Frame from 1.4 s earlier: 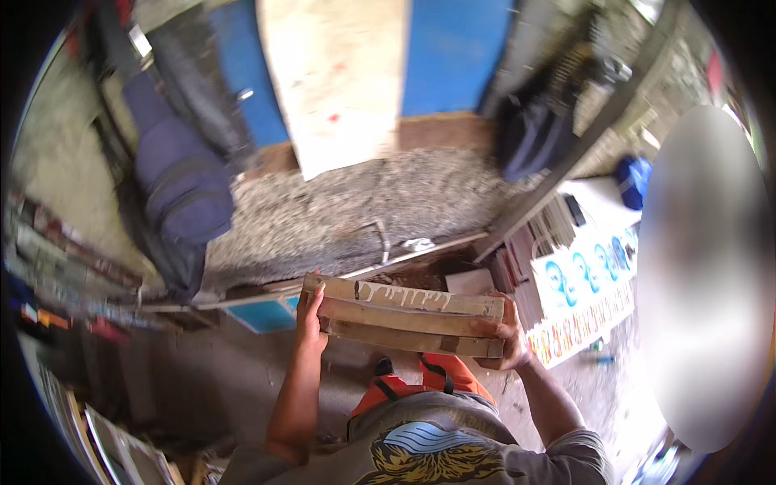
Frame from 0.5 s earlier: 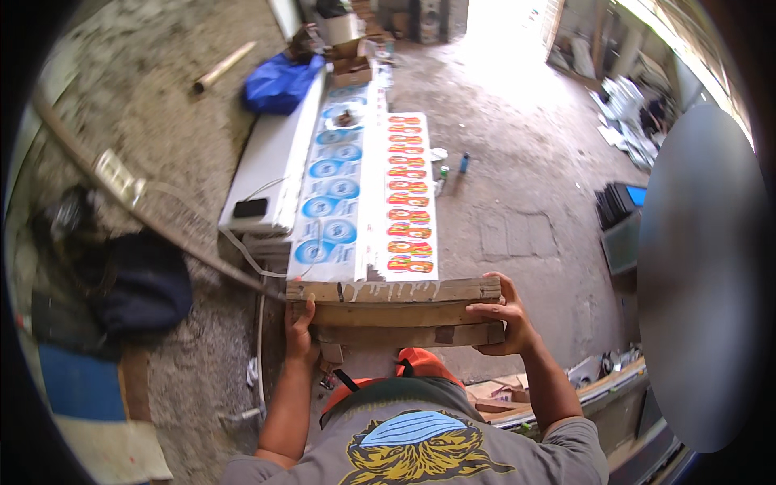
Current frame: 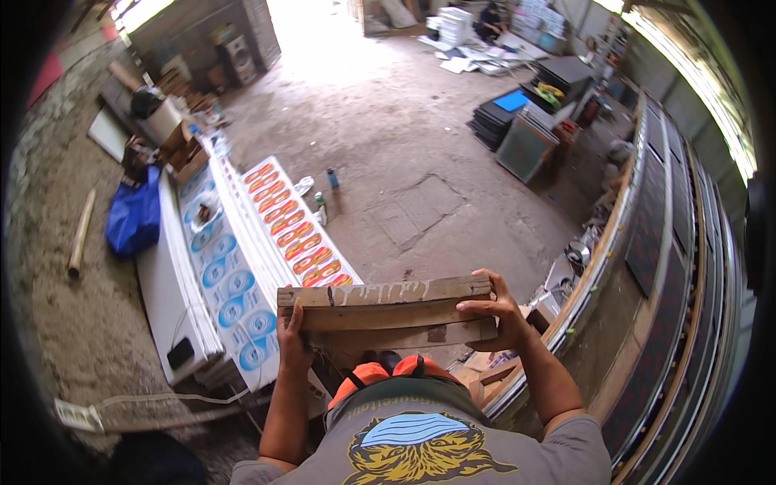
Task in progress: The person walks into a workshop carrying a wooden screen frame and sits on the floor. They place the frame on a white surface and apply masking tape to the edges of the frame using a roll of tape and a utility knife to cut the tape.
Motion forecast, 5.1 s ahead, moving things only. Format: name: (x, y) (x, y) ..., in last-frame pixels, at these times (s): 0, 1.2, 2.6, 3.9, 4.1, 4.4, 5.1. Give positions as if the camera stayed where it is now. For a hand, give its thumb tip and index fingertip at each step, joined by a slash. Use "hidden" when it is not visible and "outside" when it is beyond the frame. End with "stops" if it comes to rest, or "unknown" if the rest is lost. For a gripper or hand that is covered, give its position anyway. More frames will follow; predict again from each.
stack of wooden screen frames with teal mesh: (386, 306) (484, 130) (467, 31) (501, 16) (507, 16) (517, 15) (541, 21)
wooden screen frame with white fish design: (396, 337) (491, 145) (470, 35) (501, 17) (506, 17) (516, 16) (541, 22)
left hand: (298, 305)/(293, 288) (424, 117)/(414, 116) (434, 25)/(429, 27) (481, 10)/(479, 11) (488, 9)/(487, 11) (500, 8)/(499, 10) (525, 13)/(524, 15)
right hand: (472, 339)/(461, 307) (536, 160)/(532, 132) (495, 42)/(492, 30) (516, 24)/(517, 19) (521, 23)/(522, 19) (529, 22)/(531, 19) (553, 28)/(554, 24)

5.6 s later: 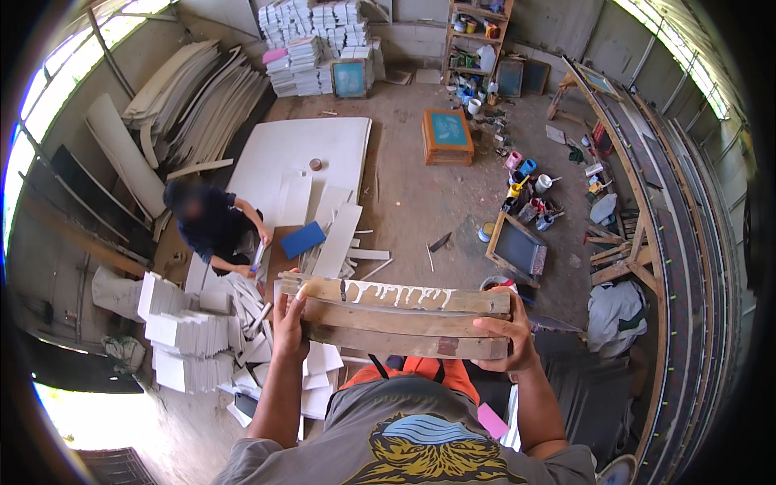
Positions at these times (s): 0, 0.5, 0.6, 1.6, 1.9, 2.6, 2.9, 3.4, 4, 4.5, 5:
stack of wooden screen frames with teal mesh: (393, 310) (418, 149) (418, 134) (382, 44) (375, 35) (355, 29) (350, 32) (343, 44) (341, 64) (344, 69) (345, 74)
wooden screen frame with white fish design: (401, 343) (426, 179) (426, 162) (389, 57) (381, 46) (360, 37) (353, 40) (344, 51) (341, 72) (344, 77) (347, 82)
left hand: (300, 294)/(296, 274) (337, 162)/(329, 156) (341, 147)/(333, 143) (340, 57)/(334, 59) (335, 49)/(329, 53) (323, 41)/(320, 46) (320, 43)/(316, 47) (320, 51)/(316, 55) (323, 70)/(321, 73) (326, 74)/(324, 78) (323, 80)/(323, 88)
right hand: (478, 360)/(478, 323) (487, 190)/(478, 156) (487, 173)/(477, 139) (423, 58)/(415, 45) (412, 44)/(402, 33) (382, 33)/(375, 25) (374, 37)/(368, 30) (364, 52)/(360, 46) (359, 75)/(357, 67) (362, 79)/(361, 73) (365, 82)/(373, 79)

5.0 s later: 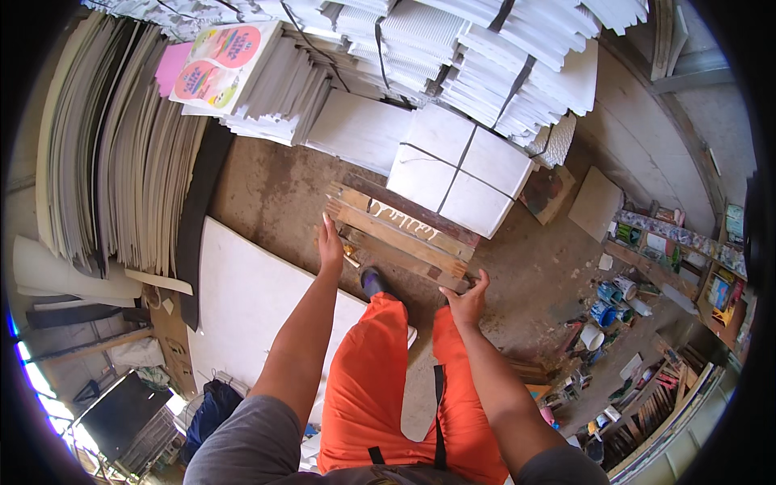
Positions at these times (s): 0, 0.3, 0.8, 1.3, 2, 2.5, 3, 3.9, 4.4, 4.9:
wooden screen frame with white fish design: (398, 257) (401, 259) (399, 257) (395, 253) (387, 254) (393, 274) (357, 292) (312, 303) (323, 329) (345, 364)
left hand: (328, 216)/(331, 215) (344, 234)/(337, 228) (371, 258)/(344, 242) (364, 263)/(350, 243) (324, 258)/(346, 232) (319, 263)/(328, 250) (291, 269)/(316, 258) (253, 253)/(269, 247) (257, 272)/(277, 268) (280, 338)/(298, 328)
right hand: (443, 287)/(474, 270) (442, 287)/(459, 274) (444, 292)/(462, 268) (434, 289)/(462, 271) (370, 247)/(385, 257) (358, 251)/(364, 265) (329, 265)/(334, 274) (267, 271)/(281, 271) (263, 304)/(276, 303) (297, 366)/(300, 361)

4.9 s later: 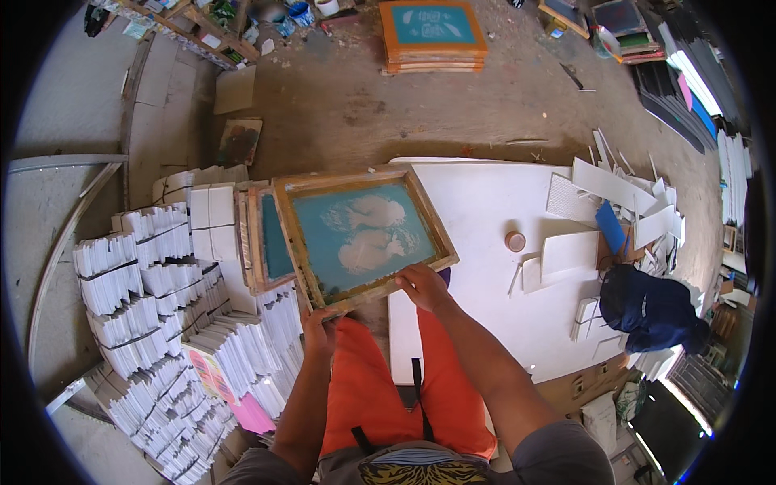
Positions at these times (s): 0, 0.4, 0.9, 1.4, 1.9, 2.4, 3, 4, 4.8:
wooden screen frame with white fish design: (363, 235) (379, 205) (370, 194) (406, 194) (432, 189) (440, 191) (440, 190) stops
left hand: (327, 307)/(320, 293) (350, 302)/(345, 280) (347, 291)/(340, 268) (365, 273)/(365, 254) (386, 256)/(385, 239) (397, 238)/(397, 229) (389, 222)/(396, 228) (390, 214)/(392, 227) (392, 208)/(390, 214)
right hand: (398, 280)/(401, 277) (443, 246)/(442, 232) (428, 244)/(424, 226) (449, 247)/(443, 236) (465, 243)/(457, 235) (461, 237)/(455, 231) (416, 203)/(416, 185) (439, 180)/(442, 163) (481, 169)/(497, 164)

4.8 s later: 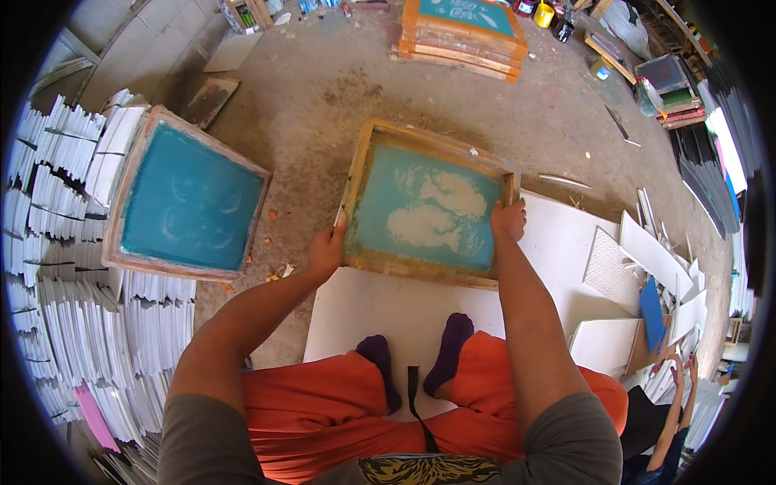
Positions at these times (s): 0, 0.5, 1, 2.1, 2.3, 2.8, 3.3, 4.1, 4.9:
wooden screen frame with white fish design: (430, 206) (440, 181) (433, 162) (429, 224) (427, 240) (421, 241) (424, 240) (423, 219) (347, 133)
left hand: (341, 219)/(339, 235) (285, 200)/(300, 195) (192, 224)/(224, 198) (326, 241)/(330, 255) (335, 247)/(330, 268) (331, 254)/(331, 274) (330, 251)/(332, 268) (296, 267)/(301, 253) (222, 219)/(232, 202)
right hand: (498, 202)/(521, 199) (564, 190)/(584, 180) (621, 175)/(645, 156) (522, 221)/(536, 206) (497, 244)/(512, 227) (391, 255)/(398, 223) (436, 239)/(453, 218) (532, 234)/(532, 226) (470, 217)/(474, 194)

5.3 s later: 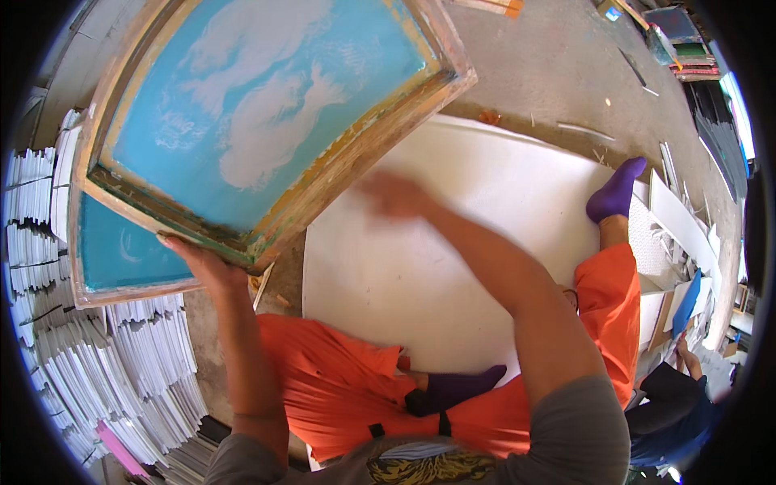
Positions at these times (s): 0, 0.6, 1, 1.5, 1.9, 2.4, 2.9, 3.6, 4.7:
wooden screen frame with white fish design: (264, 103) (259, 121) (324, 122) (351, 145) (382, 188) (414, 215) (416, 213) (416, 210) (420, 199)
left hand: (161, 247)/(172, 217) (171, 246)/(185, 225) (202, 236)/(216, 213) (219, 245)/(230, 225) (263, 246)/(287, 241) (309, 239)/(330, 251) (315, 239)/(337, 251) (314, 227)/(330, 240) (232, 234)/(278, 180)
right hand: (376, 212)/(364, 189) (410, 164)/(408, 138) (491, 236)/(477, 218) (516, 220)/(552, 232) (544, 114)/(549, 100) (346, 232)/(345, 195) (348, 240)/(338, 204) (408, 275)/(408, 236) (654, 248)/(579, 221)

